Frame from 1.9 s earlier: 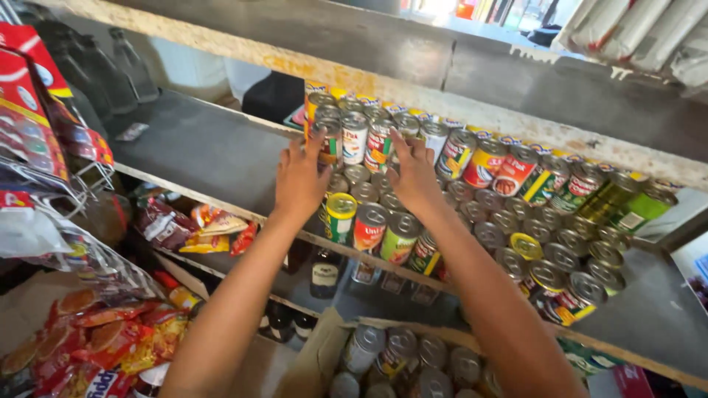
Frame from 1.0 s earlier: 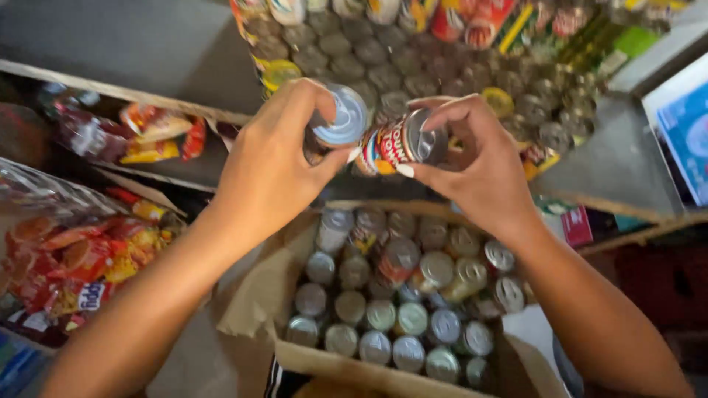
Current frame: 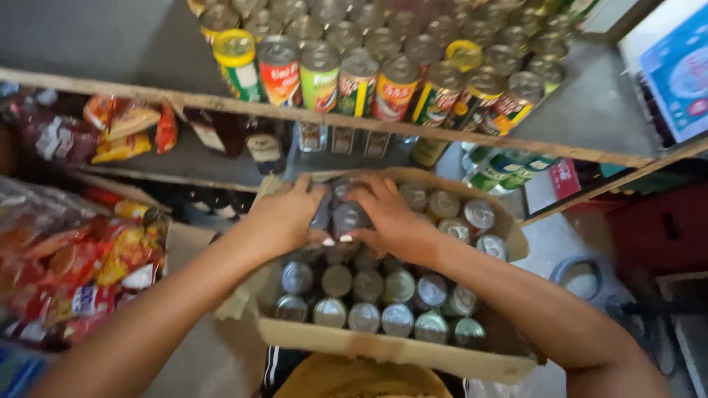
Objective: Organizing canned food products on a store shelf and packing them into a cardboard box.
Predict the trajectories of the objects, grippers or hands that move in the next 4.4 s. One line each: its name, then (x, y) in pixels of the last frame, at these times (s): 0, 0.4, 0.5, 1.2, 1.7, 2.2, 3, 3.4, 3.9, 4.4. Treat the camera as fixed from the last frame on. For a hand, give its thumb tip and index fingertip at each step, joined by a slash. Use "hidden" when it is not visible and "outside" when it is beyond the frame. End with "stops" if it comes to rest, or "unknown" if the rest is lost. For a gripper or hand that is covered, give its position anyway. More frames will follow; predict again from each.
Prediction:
orange-green Young's Town can: (321, 210) (329, 226) stops
red Young's Town can: (350, 219) (369, 227) stops
olive green can: outside outside outside (583, 9) (623, 86) (480, 279) (486, 273) stops
light green can: outside outside outside (614, 29) (669, 96) (515, 286) (525, 290) stops
left hand: (323, 236)/(326, 185) (486, 70)/(504, 28) (527, 40)/outside (590, 16)/outside (642, 113)/(691, 33) (478, 302)/(494, 253) (506, 243)/(517, 195) (521, 17)/outside (502, 14)/outside (494, 4)/outside
right hand: (355, 232)/(348, 192) (588, 12)/outside (637, 6)/outside (617, 36)/(650, 3) (654, 111)/outside (522, 309)/(511, 255) (543, 240)/(550, 198) outside (552, 6)/outside (548, 2)/outside

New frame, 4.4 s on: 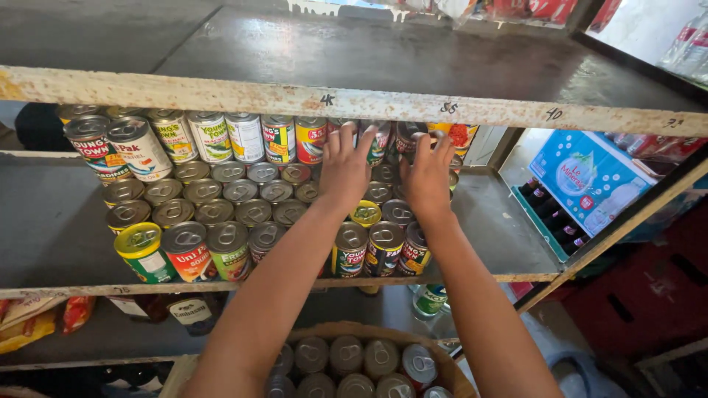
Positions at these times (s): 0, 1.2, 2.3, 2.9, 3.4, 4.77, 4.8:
green Young's Town can with yellow stripe: (374, 140) outside outside stops
dark green Young's Town can: (410, 140) outside outside stops
red and yellow 555 can: (311, 139) (311, 139) (311, 139) (311, 139) (308, 129) outside outside
red Uni Pak can: (342, 130) (342, 130) (342, 130) (342, 130) (348, 134) outside outside
left hand: (364, 166)/(372, 129) outside/(319, 383) (307, 251)/(310, 213) (317, 161)/(317, 117) (315, 161)/(309, 131) outside outside
right hand: (405, 161)/(420, 136) outside/(346, 359) (352, 215)/(355, 192) (354, 152)/(352, 114) (345, 156)/(357, 129) outside outside

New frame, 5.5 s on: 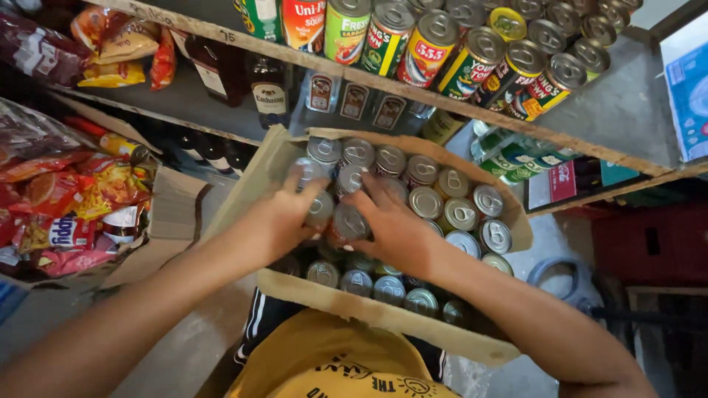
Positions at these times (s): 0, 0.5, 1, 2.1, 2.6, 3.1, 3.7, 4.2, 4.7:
white and yellow can: outside outside outside outside outside outside (314, 240) (283, 234) hidden
multicolored Young's Town can: outside outside outside outside outside outside (352, 266) (327, 247) hidden
left hand: (313, 236)/(322, 182) (308, 244)/(319, 181) (305, 237)/(318, 171) outside outside (415, 4)/outside (325, 254)/(322, 203) (288, 246)/(306, 213) outside
right hand: (350, 248)/(347, 201) (352, 261)/(339, 210) (346, 245)/(341, 189) outside outside (448, 36)/outside (360, 295)/(339, 249) (349, 269)/(323, 215) outside

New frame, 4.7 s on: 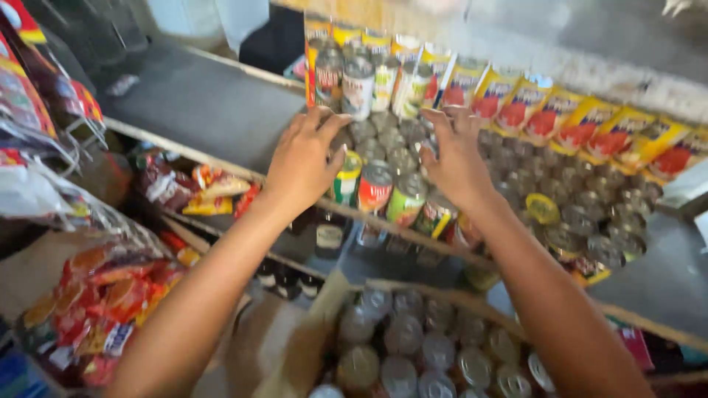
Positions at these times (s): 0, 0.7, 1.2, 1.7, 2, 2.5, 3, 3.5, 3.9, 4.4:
white Uni Pak can: (356, 88) (365, 115) (460, 233) outside outside outside outside outside outside hidden
white and green Young's Town can: (414, 92) (406, 114) (501, 236) outside outside outside outside outside outside hidden
red and green Young's Town can: (327, 77) (327, 77) (327, 77) (327, 77) (327, 77) (327, 77) (327, 77) (339, 91) (418, 177) outside
white and yellow Young's Town can: (384, 84) (384, 84) (384, 84) (384, 84) (384, 84) (384, 84) (384, 84) (384, 107) (454, 198) outside
left hand: (342, 155)/(347, 120) (363, 134)/(363, 103) (446, 246)/(446, 199) outside outside (378, 249)/(385, 226) (331, 116)/(327, 70) (347, 111)/(336, 86) (420, 210)/(401, 174) outside
right hand: (422, 155)/(423, 114) (411, 128)/(422, 113) (484, 259)/(504, 207) outside outside (469, 297)/(464, 262) (393, 121)/(397, 72) (385, 124)/(399, 106) (462, 227)/(486, 178) outside

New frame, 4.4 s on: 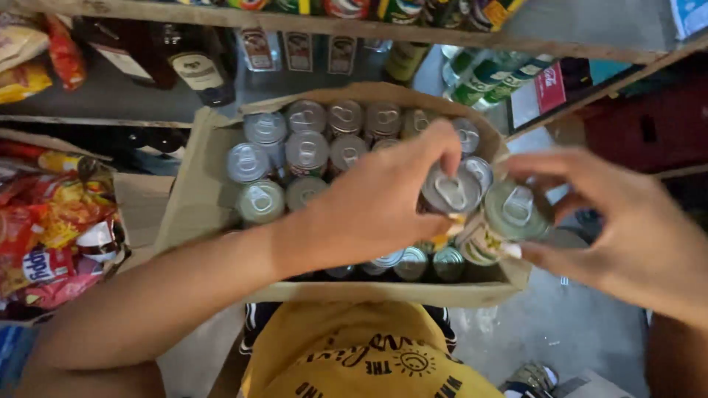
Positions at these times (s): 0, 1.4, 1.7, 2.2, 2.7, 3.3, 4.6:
left hand: (453, 219)/(444, 165) outside outside outside unknown
right hand: (519, 250)/(509, 165) outside outside outside unknown

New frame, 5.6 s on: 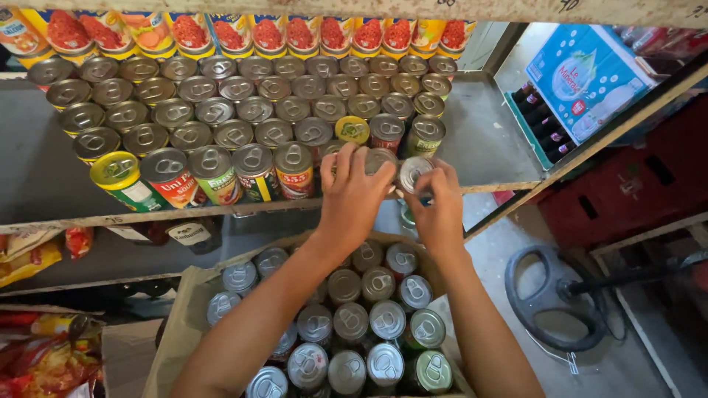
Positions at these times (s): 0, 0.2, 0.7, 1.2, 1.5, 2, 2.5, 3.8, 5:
black Family sardines can: (379, 168) (402, 184) outside outside outside outside hidden hidden outside
dark Young's Town sardines can with red logo: (416, 177) (455, 177) outside outside outside outside hidden hidden hidden
red 555 sardines can with yellow rim: (294, 171) (294, 171) (294, 171) (294, 171) (294, 171) (294, 171) (294, 171) (304, 202) outside
green Young's Town sardines can: (331, 175) (331, 175) (331, 175) (331, 175) (331, 175) (331, 175) (331, 175) (348, 169) outside
left hand: (386, 190)/(386, 168) (401, 206)/(398, 193) outside outside outside outside unknown
right hand: (405, 196)/(424, 187) (433, 204)/(469, 199) outside outside outside outside unknown

